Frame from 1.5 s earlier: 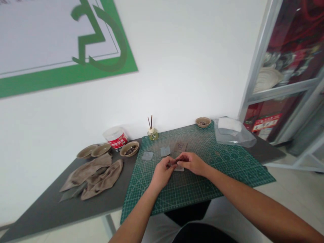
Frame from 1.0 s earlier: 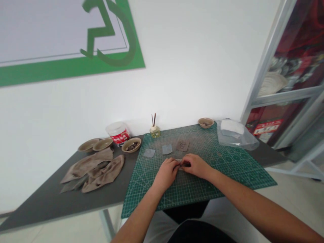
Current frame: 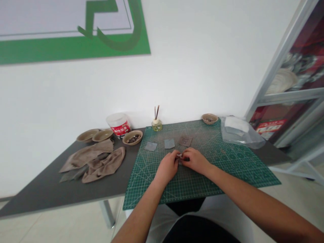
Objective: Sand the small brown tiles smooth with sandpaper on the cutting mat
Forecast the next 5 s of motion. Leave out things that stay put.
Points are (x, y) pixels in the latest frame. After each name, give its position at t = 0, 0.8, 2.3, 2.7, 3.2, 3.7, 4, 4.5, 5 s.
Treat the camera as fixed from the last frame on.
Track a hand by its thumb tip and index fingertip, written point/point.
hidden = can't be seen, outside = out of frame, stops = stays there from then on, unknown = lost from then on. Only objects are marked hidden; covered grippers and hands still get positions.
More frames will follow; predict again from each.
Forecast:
small dark brown tile: (182, 157) (184, 158) (178, 156) (168, 152) (167, 152) (169, 152) (168, 152) (168, 153) (169, 140)
worn gray sandpaper piece: (180, 157) (181, 159) (181, 161) (181, 159) (186, 156) (199, 151) (203, 149) (205, 146) (185, 137)
left hand: (177, 160)/(181, 157) (177, 159)/(181, 158) (179, 158)/(180, 156) (172, 154)/(171, 154) (171, 153)/(169, 154) (171, 154)/(169, 154) (172, 154)/(170, 154) (172, 154)/(171, 154) (171, 143)/(167, 144)
right hand: (182, 163)/(184, 164) (183, 162)/(184, 163) (181, 160)/(181, 157) (180, 167)/(181, 155) (186, 162)/(185, 154) (197, 157)/(196, 144) (203, 150)/(201, 142) (205, 150)/(201, 139) (186, 137)/(187, 135)

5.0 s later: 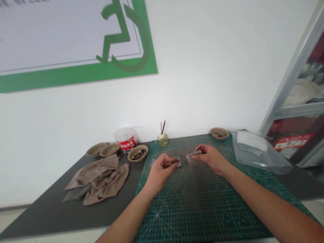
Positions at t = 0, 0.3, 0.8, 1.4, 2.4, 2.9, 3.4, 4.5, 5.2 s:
small dark brown tile: (175, 161) (175, 152) (176, 155) (177, 158) (177, 159) (177, 160) (175, 161) (177, 160) (178, 160)
worn gray sandpaper piece: (193, 158) (190, 150) (187, 151) (185, 155) (185, 159) (185, 159) (184, 162) (185, 161) (187, 158)
left hand: (178, 165)/(172, 165) (177, 155)/(173, 156) (178, 159)/(174, 158) (179, 162)/(178, 157) (180, 163)/(179, 158) stops
right hand: (194, 158)/(195, 154) (188, 149)/(192, 148) (185, 153)/(185, 151) (182, 159)/(182, 158) (183, 164)/(179, 161) (182, 163)/(178, 160) (182, 164)/(178, 161) (182, 163)/(178, 161) (184, 162)/(183, 160)

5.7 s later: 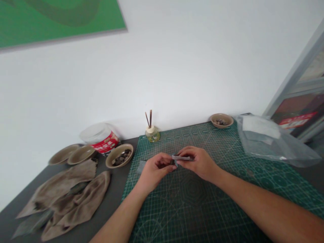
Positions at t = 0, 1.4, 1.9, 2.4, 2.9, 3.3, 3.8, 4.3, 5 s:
small dark brown tile: (172, 162) (173, 164) (174, 163) (170, 160) (172, 161) (170, 160) (169, 158) (167, 155) (167, 160)
worn gray sandpaper piece: (182, 158) (183, 162) (183, 160) (181, 160) (179, 163) (176, 163) (175, 160) (179, 158) (174, 167)
left hand: (176, 168)/(173, 162) (176, 170)/(173, 162) (177, 170)/(174, 163) (174, 165)/(172, 162) (174, 166)/(174, 163) (172, 165)/(172, 164) (171, 162)/(169, 163) (169, 159)/(165, 155) (172, 163)/(170, 162)
right hand: (179, 164)/(177, 161) (179, 167)/(174, 166) (180, 164)/(177, 163) (178, 165)/(174, 163) (181, 166)/(173, 161) (180, 166)/(170, 158) (179, 165)/(170, 157) (179, 161)/(173, 153) (178, 167)/(168, 159)

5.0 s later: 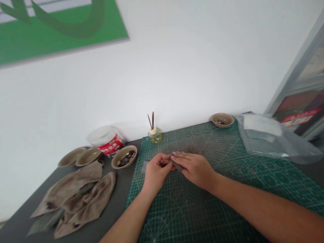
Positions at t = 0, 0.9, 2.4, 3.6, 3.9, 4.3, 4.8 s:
small dark brown tile: (170, 159) (171, 158) (171, 157) (168, 158) (190, 178) (197, 182) (193, 194)
worn gray sandpaper piece: (177, 165) (180, 162) (179, 162) (188, 186) (195, 196) (191, 193) (190, 201)
left hand: (175, 162)/(173, 160) (175, 162)/(169, 163) (174, 162)/(172, 158) (172, 162)/(168, 159) (187, 183)/(189, 180) (191, 193)/(193, 182) (189, 205)/(193, 193)
right hand: (181, 165)/(171, 157) (180, 164)/(173, 154) (181, 165)/(172, 154) (187, 187)/(185, 167) (196, 188)/(191, 178) (198, 188)/(197, 184) (195, 201)/(196, 200)

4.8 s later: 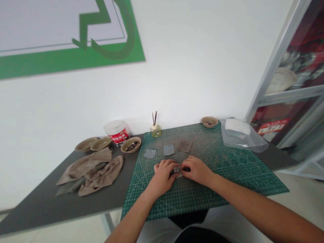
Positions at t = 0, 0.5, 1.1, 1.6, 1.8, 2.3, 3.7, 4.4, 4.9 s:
left hand: (177, 175)/(181, 168) (176, 174)/(178, 171) stops

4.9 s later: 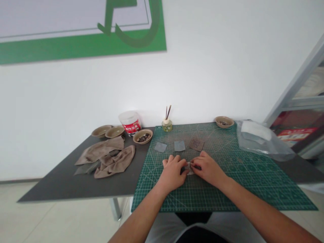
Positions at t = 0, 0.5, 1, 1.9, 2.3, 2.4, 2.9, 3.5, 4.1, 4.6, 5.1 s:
small dark brown tile: (191, 164) (193, 163) (195, 166) (177, 158) (181, 160) (181, 160) (180, 158) (188, 140) (187, 144) stops
worn gray sandpaper piece: (189, 168) (191, 168) (192, 168) (198, 171) (206, 158) (207, 160) (209, 153) (197, 136) (194, 141) (194, 142) (194, 144)
left hand: (187, 172)/(187, 168) (188, 171)/(187, 168) (188, 171)/(188, 168) (178, 161)/(177, 160) (180, 163)/(181, 161) (181, 164)/(181, 162) (182, 161)/(181, 160) (189, 142)/(184, 140) (189, 146)/(187, 143) stops
right hand: (194, 169)/(195, 171) (195, 167)/(196, 170) (195, 169)/(196, 172) (196, 170)/(192, 162) (206, 164)/(202, 159) (208, 163)/(205, 160) (206, 158)/(206, 157) (193, 138)/(194, 138) (190, 144)/(190, 144) (191, 145)/(188, 145) (190, 146)/(187, 144)

